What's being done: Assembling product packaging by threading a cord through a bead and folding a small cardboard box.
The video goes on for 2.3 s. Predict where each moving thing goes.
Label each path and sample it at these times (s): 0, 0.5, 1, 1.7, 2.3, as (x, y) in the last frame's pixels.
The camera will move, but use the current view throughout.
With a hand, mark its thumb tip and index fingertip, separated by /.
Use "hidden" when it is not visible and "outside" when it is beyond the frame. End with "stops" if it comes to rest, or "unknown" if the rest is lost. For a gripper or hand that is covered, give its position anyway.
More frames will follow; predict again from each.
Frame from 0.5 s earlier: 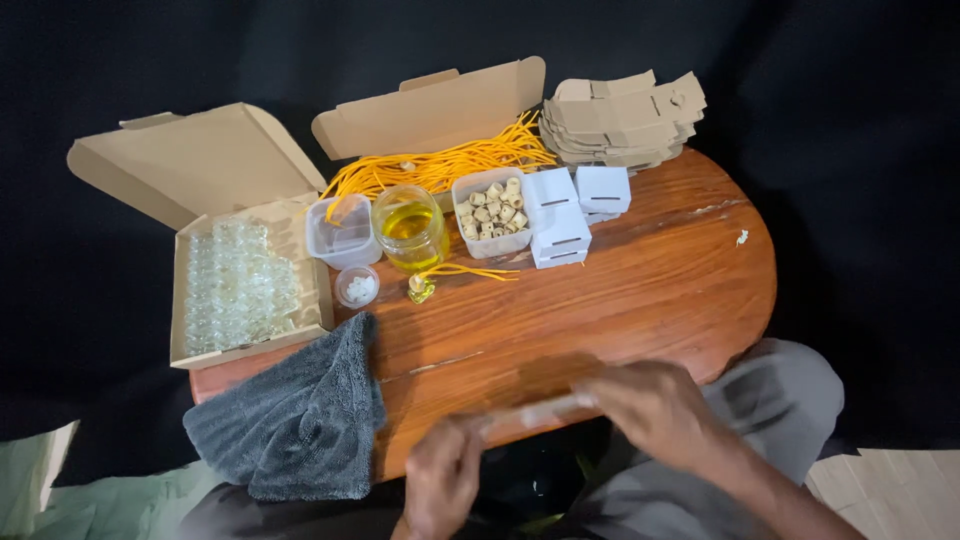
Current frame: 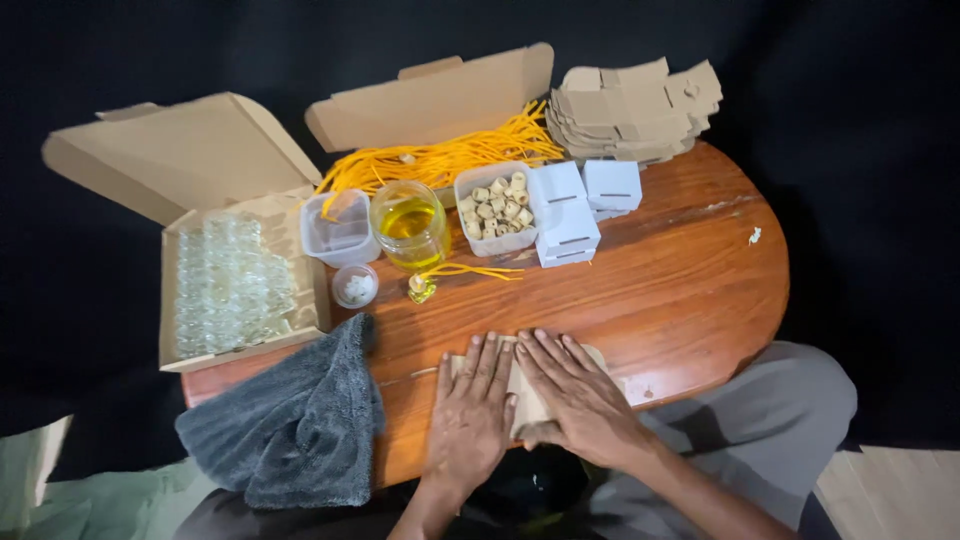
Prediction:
flat cardboard box blank: (525, 390) (532, 387) (531, 385) (534, 405) (516, 348)
left hand: (515, 397)/(510, 345) (505, 404)/(493, 353) (502, 413)/(496, 358) (491, 391)/(498, 389) (496, 387)/(487, 337)
right hand: (520, 445)/(520, 350) (580, 468)/(595, 351) (568, 473)/(565, 368) (610, 379)/(591, 364) (554, 429)/(558, 332)

